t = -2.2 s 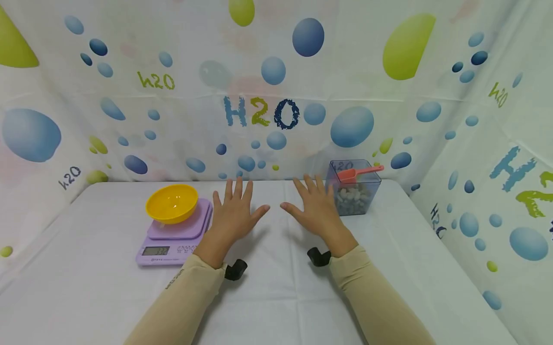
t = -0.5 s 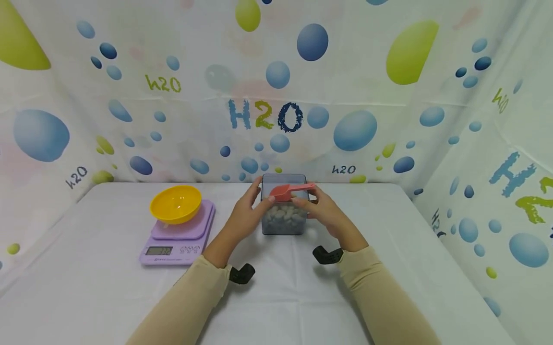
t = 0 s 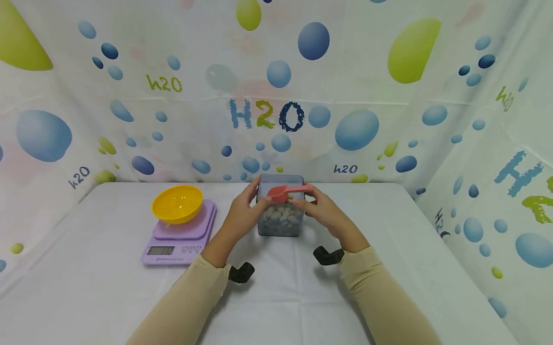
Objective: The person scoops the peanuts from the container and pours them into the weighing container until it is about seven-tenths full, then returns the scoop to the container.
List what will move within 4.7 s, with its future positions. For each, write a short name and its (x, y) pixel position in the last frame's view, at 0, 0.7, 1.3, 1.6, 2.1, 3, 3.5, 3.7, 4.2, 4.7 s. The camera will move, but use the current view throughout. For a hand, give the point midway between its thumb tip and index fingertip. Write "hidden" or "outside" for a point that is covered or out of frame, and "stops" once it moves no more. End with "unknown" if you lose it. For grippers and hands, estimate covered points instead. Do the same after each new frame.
clear plastic container of peanuts: (281, 206) (288, 212) stops
pink plastic scoop: (282, 193) (289, 198) (290, 199) (290, 199) (304, 192) (297, 200) (294, 199) (295, 200) (293, 195) (288, 199)
left hand: (259, 186) (267, 191) (271, 194) stops
right hand: (291, 191) (293, 194) (294, 199) (291, 201) (304, 192) (296, 202) (293, 203) (293, 203) (293, 196) (288, 200)

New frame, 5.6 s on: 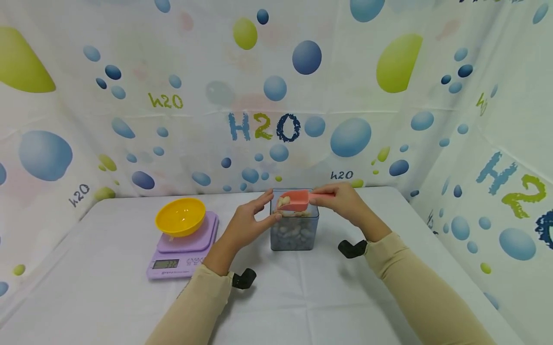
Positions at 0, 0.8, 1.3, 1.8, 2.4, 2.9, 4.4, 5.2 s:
pink plastic scoop: (299, 199) (265, 184) (217, 197) (201, 206) (200, 209) (236, 191) (294, 209) (290, 212)
left hand: (271, 204) (202, 201) (165, 213) (170, 218) (169, 219) (167, 213) (270, 206) (271, 206)
right hand: (302, 197) (270, 182) (221, 195) (198, 208) (199, 211) (238, 192) (294, 210) (288, 211)

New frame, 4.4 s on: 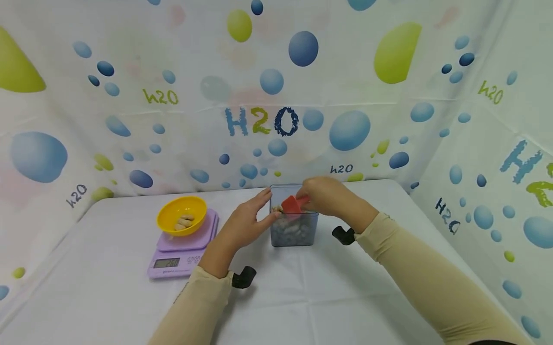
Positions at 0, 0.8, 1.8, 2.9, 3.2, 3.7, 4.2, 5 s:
pink plastic scoop: (294, 205) (290, 207) (294, 201) (294, 203) (292, 201) (299, 200) (302, 197) (265, 183)
right hand: (293, 206) (288, 207) (293, 202) (293, 202) (294, 200) (303, 199) (308, 197) (271, 182)

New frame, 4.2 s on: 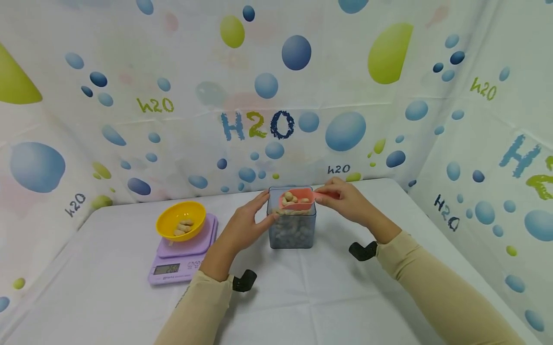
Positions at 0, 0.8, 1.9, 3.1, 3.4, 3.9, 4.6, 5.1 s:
pink plastic scoop: (302, 197) (264, 185) (201, 208) (215, 204) (250, 190) (293, 185) (301, 196) (295, 206)
left hand: (268, 203) (198, 204) (161, 221) (162, 222) (160, 219) (191, 201) (268, 201) (268, 203)
right hand: (308, 197) (270, 184) (202, 207) (214, 203) (253, 189) (296, 182) (302, 193) (296, 202)

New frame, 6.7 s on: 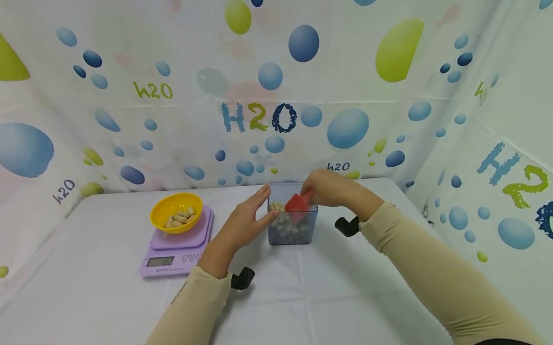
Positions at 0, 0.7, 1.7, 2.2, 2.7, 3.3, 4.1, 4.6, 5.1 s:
pink plastic scoop: (299, 203) (290, 203) (290, 200) (296, 198) (306, 196) (305, 192) (275, 180) (231, 183) (204, 192)
right hand: (297, 202) (291, 202) (291, 200) (297, 196) (310, 194) (309, 191) (280, 179) (237, 182) (208, 191)

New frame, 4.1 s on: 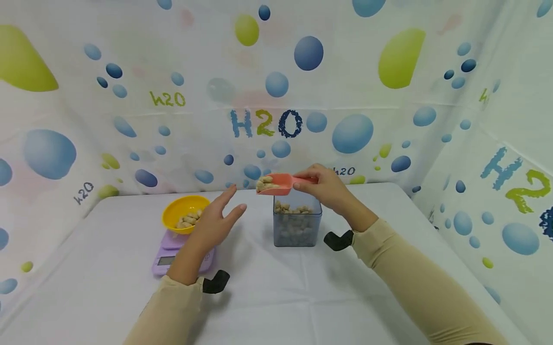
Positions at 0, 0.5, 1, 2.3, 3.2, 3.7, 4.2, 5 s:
pink plastic scoop: (281, 183) (239, 186) (214, 194) (204, 203) (214, 200) (245, 193) (298, 182) (308, 200)
left hand: (235, 195) (188, 200) (166, 211) (167, 214) (167, 215) (171, 207) (232, 193) (273, 200)
right hand: (286, 182) (245, 185) (217, 192) (207, 199) (215, 199) (251, 192) (303, 182) (307, 199)

